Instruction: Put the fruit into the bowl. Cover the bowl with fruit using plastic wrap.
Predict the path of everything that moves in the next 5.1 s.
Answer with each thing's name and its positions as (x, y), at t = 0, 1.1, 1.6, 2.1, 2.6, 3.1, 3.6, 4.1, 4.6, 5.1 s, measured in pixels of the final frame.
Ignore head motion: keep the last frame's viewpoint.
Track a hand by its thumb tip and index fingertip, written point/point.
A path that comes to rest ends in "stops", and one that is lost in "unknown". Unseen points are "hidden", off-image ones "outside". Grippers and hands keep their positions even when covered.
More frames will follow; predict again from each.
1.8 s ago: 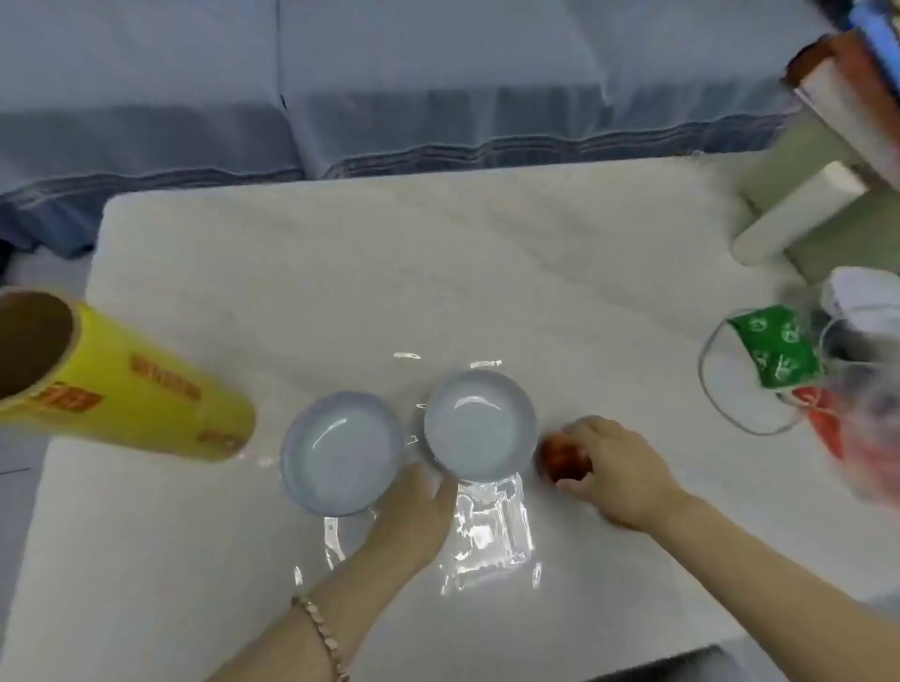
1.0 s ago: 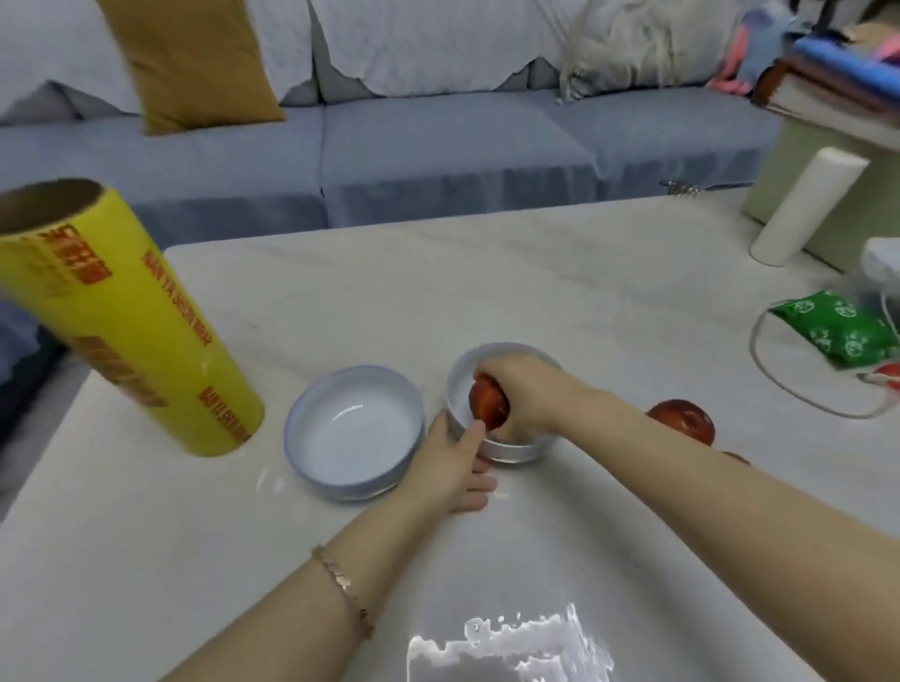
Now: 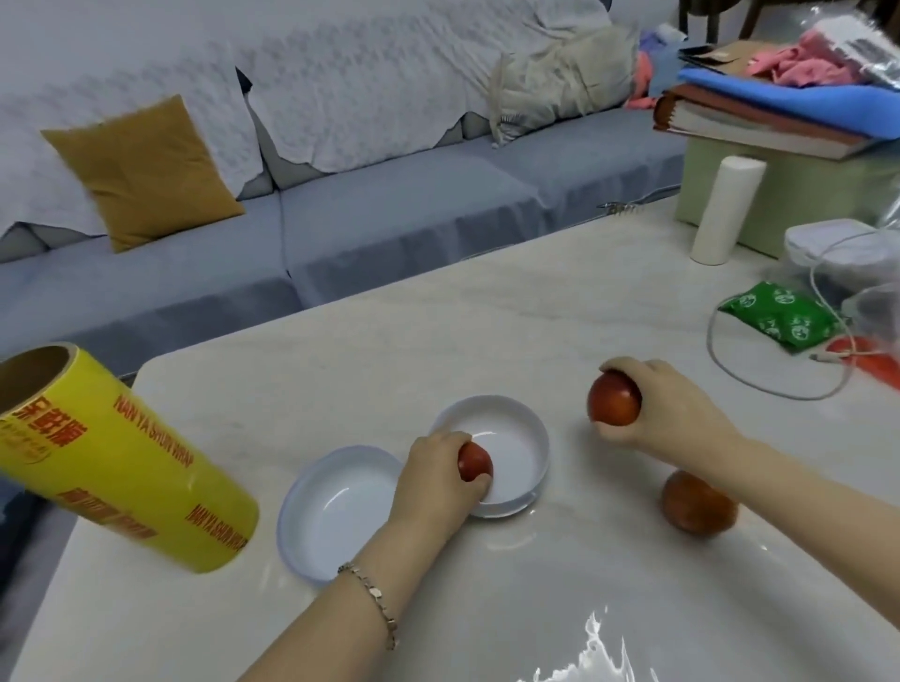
dark red nectarine: (615, 399) (513, 428) stops
orange-red nectarine: (699, 502) (685, 492) (612, 449) (308, 523) (293, 620) (246, 666) stops
shallow blue-rimmed bowl: (342, 513) (342, 513) (342, 513) (329, 527) (305, 623) (265, 672) stops
yellow plastic wrap roll: (124, 464) (124, 464) (124, 464) (124, 464) (124, 464) (126, 456) (154, 673) outside outside outside
left hand: (483, 473)/(472, 468) (540, 508)/(452, 421) (456, 484)/(422, 421) (306, 560)/(287, 521) (310, 648)/(304, 583) (182, 475)/(75, 449) (140, 612)/(122, 554) outside/(199, 615) outside/(220, 604) outside/(232, 613)
right hand: (588, 427)/(593, 365) (630, 501)/(628, 430) (585, 486)/(594, 418) (369, 528)/(326, 468) (361, 613)/(302, 549) (399, 533)/(380, 521) (198, 570)/(197, 521) (242, 538)/(251, 523) (299, 517)/(282, 547) (270, 522)/(291, 526)

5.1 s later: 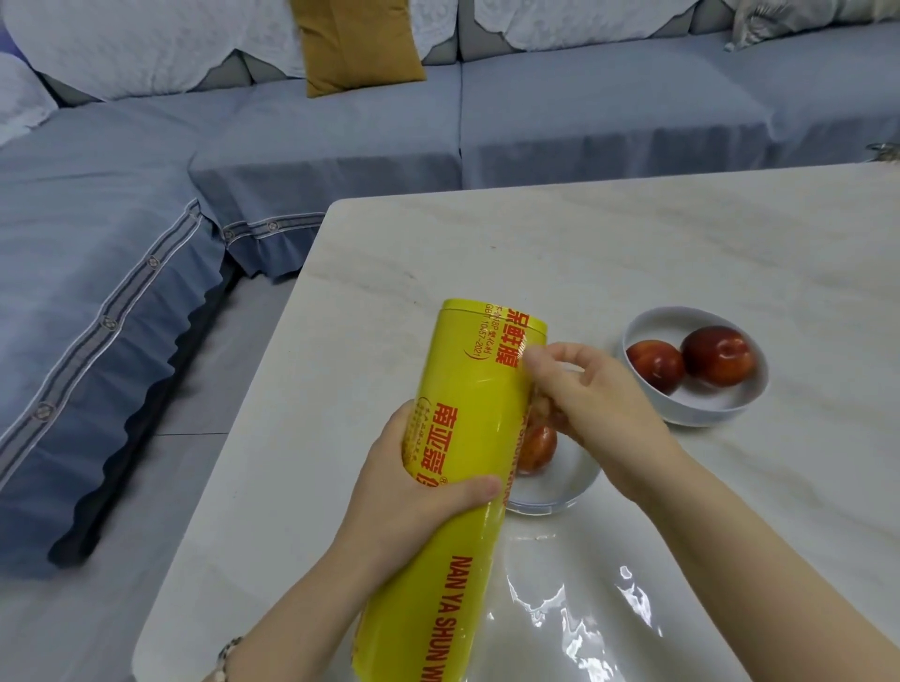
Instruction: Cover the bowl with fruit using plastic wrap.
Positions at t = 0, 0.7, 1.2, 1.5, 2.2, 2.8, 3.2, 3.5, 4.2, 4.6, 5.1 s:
yellow plastic wrap roll: (453, 495) (430, 410) (416, 425) (410, 430) (409, 406) (405, 393) (457, 390) (508, 381) (536, 386) (501, 399) (501, 409)
clear plastic wrap sheet: hidden (517, 308) (512, 343) (501, 357) (474, 390) (476, 398) (512, 349) (575, 336) (641, 398) (594, 444) (567, 454)
left hand: (502, 483)/(456, 408) (468, 422)/(414, 298) (464, 405)/(392, 283) (457, 403)/(384, 288) (447, 367)/(368, 282) (447, 350)/(363, 269) (466, 340)/(428, 308) (526, 361)/(469, 303) (576, 370)/(491, 266) (571, 388)/(502, 270) (559, 395)/(505, 289)
right hand: (513, 345)/(519, 358) (483, 350)/(501, 338) (479, 390)/(497, 410) (475, 395)/(492, 391) (440, 457)/(480, 497) (456, 452)/(490, 482) (522, 396)/(527, 442) (595, 364)/(614, 389) (696, 388)/(711, 447) (658, 416)/(664, 470) (614, 446)/(601, 480)

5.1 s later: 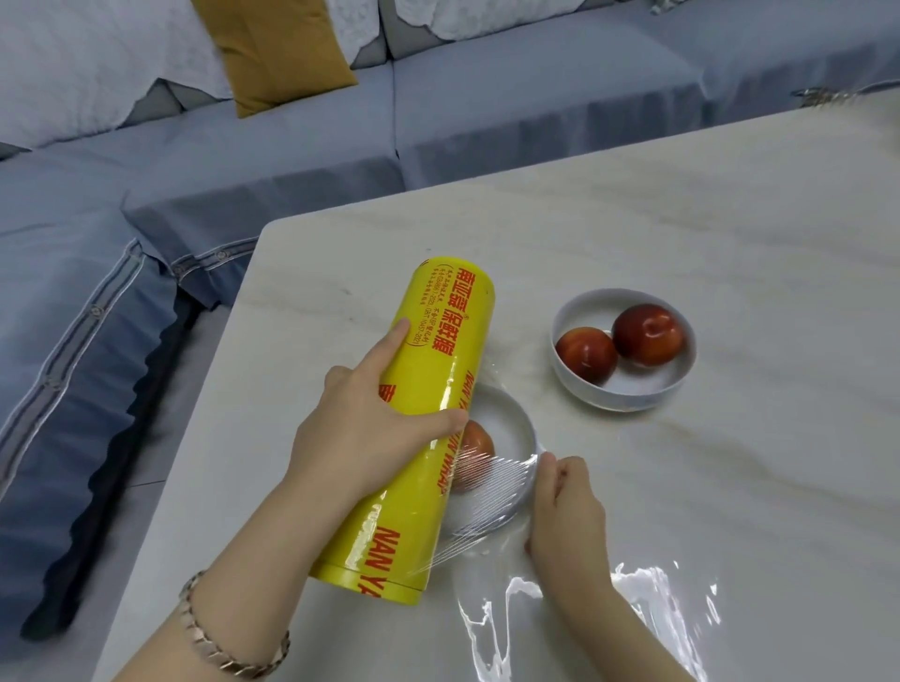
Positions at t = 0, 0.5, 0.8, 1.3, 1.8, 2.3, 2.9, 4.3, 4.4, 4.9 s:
yellow plastic wrap roll: (413, 429) (412, 432) (405, 435) (383, 434) (395, 430) (345, 449) (345, 454) (320, 509) stops
clear plastic wrap sheet: (492, 464) (496, 458) (488, 455) (476, 448) (482, 446) (458, 447) (461, 450) (447, 465) stops
left hand: (468, 407)/(403, 302) (469, 414)/(410, 300) (463, 417)/(400, 303) (440, 404)/(358, 312) (420, 385)/(374, 370) (402, 408)/(324, 362) (375, 414)/(323, 359) (350, 414)/(296, 355) stops
right hand: (546, 447)/(541, 482) (506, 355)/(493, 374) (516, 364)/(504, 381) (509, 397)/(490, 393) (508, 380)/(521, 423) (519, 390)/(527, 429) (517, 393)/(525, 430) (362, 395)/(377, 406) (358, 395)/(370, 396) (357, 394)/(372, 382)

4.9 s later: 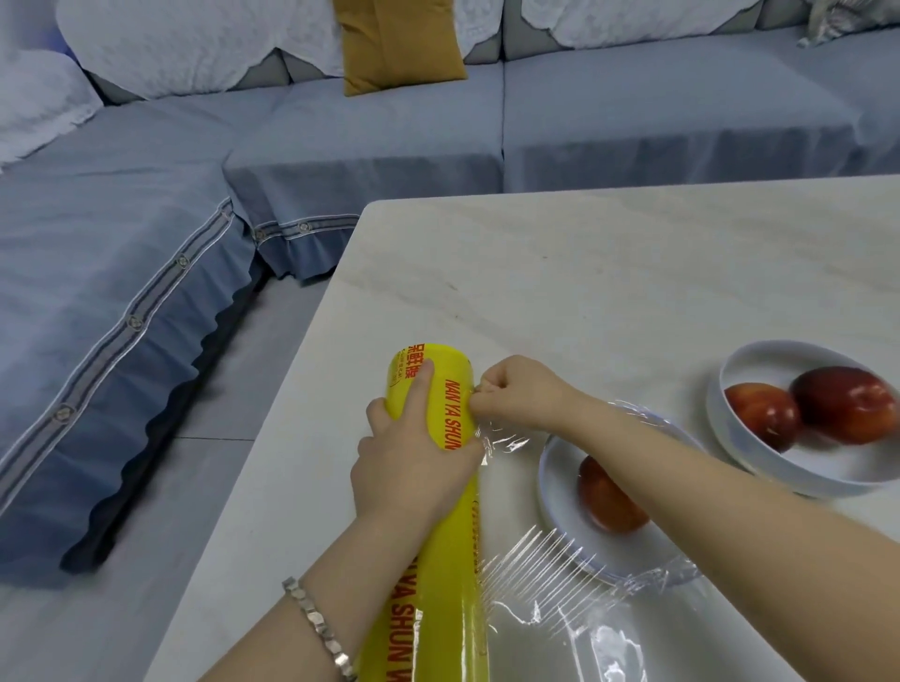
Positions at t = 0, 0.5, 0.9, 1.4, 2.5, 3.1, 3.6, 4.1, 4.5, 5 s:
clear plastic wrap sheet: (577, 510) (573, 511) (577, 511) (576, 515) (592, 511) (572, 517) (582, 519) (591, 513) stops
left hand: (476, 427)/(424, 349) (474, 422)/(464, 344) (474, 423)/(479, 360) (474, 425)/(484, 386) (474, 424)/(478, 378) (456, 424)/(448, 361) (452, 425)/(479, 413) (450, 427)/(471, 434) (458, 429)/(477, 434) (460, 431)/(478, 434)
right hand: (475, 403)/(505, 396) (493, 395)/(467, 392) (508, 397)/(476, 397) (536, 429)/(514, 457) (479, 436)/(511, 454) (452, 460)/(473, 458) (472, 433)/(490, 442) (487, 501)/(460, 492) (447, 537)/(502, 526) (479, 513)/(461, 519)

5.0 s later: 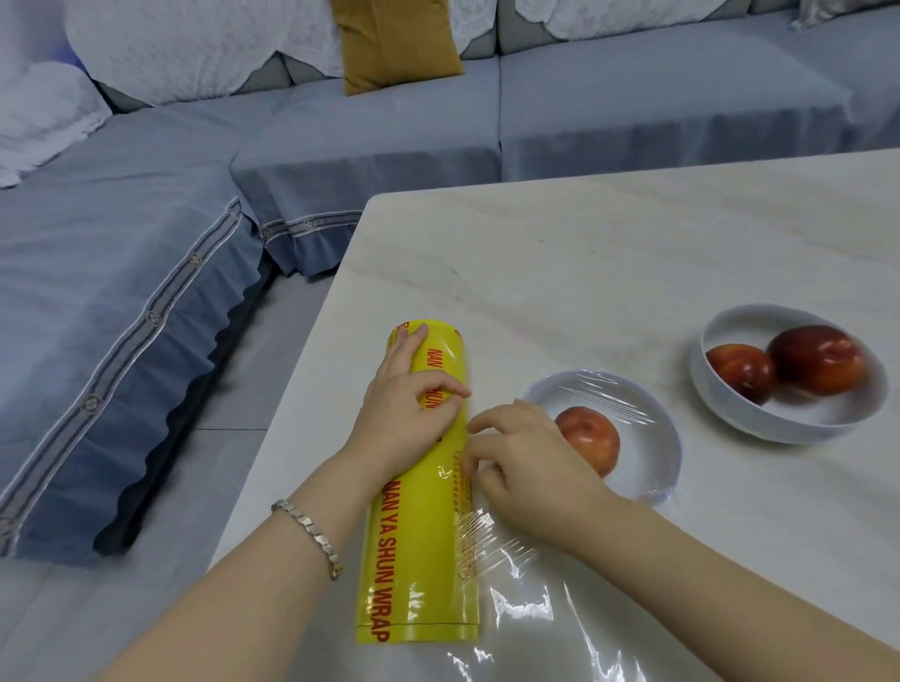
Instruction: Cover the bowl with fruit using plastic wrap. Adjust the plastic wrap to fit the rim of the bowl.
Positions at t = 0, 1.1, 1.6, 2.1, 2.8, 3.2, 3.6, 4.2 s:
yellow plastic wrap roll: (422, 475) (422, 436) (415, 435) (413, 438) (391, 345) (394, 267) stops
clear plastic wrap sheet: (582, 457) (591, 449) (592, 451) (592, 452) (590, 452) (590, 454) (599, 457) (612, 499)
left hand: (462, 394)/(478, 393) (468, 407)/(399, 361) (447, 403)/(380, 362) (442, 403)/(375, 366) (420, 335)/(337, 305) (452, 298)/(346, 255) (440, 361)/(347, 344) (541, 394)/(544, 411)
right hand: (480, 460)/(465, 471) (462, 457)/(471, 483) (519, 505)/(522, 528) (511, 575)/(501, 498) (657, 393)/(636, 412) (653, 394)/(640, 421) (672, 422)/(663, 386) (644, 407)/(629, 382)

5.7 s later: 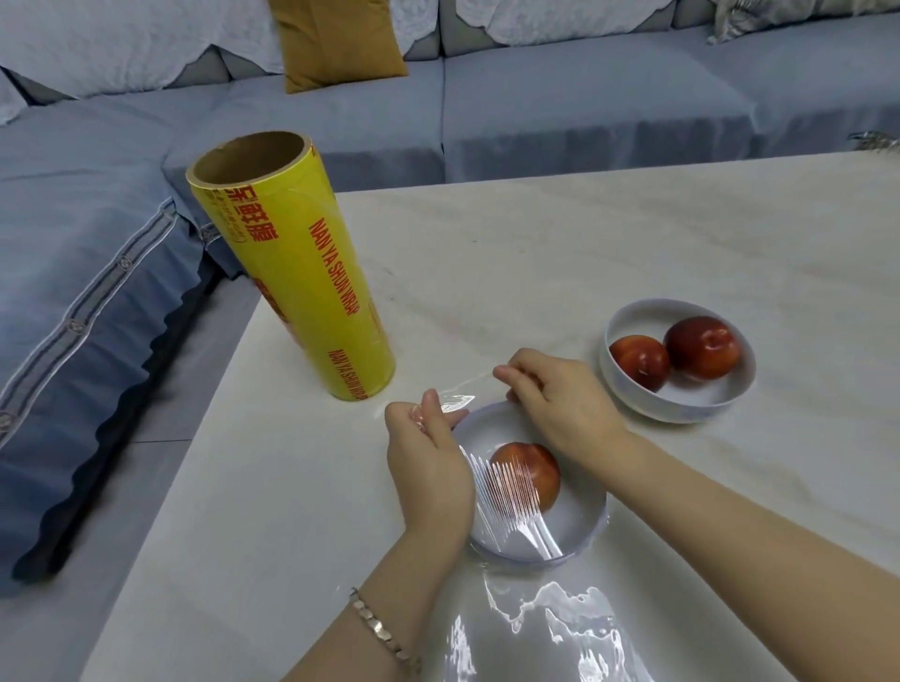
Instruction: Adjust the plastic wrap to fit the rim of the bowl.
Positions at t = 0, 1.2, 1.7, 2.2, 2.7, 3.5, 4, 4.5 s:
orange-red nectarine: (523, 478) (523, 478) (523, 478) (523, 478) (523, 478) (523, 478) (523, 478) (500, 444)
shallow blue-rimmed bowl: (527, 485) (526, 488) (527, 484) (533, 482) (532, 482) (527, 476) (527, 469) (502, 454)
clear plastic wrap sheet: (517, 471) (525, 487) (528, 484) (533, 481) (529, 487) (536, 482) (528, 476) (502, 454)
left hand: (425, 386)/(437, 416) (493, 426)/(454, 378) (569, 558)/(503, 384) (575, 558)/(511, 381) (585, 553)/(505, 382) (575, 554)/(547, 387) (588, 534)/(539, 382) (558, 524)/(506, 359)
right hand: (497, 360)/(510, 379) (535, 388)/(558, 419) (538, 361)/(573, 405) (549, 372)/(562, 395) (556, 390)/(553, 433) (615, 382)/(625, 409) (620, 398)/(609, 429) (549, 403)/(559, 435)

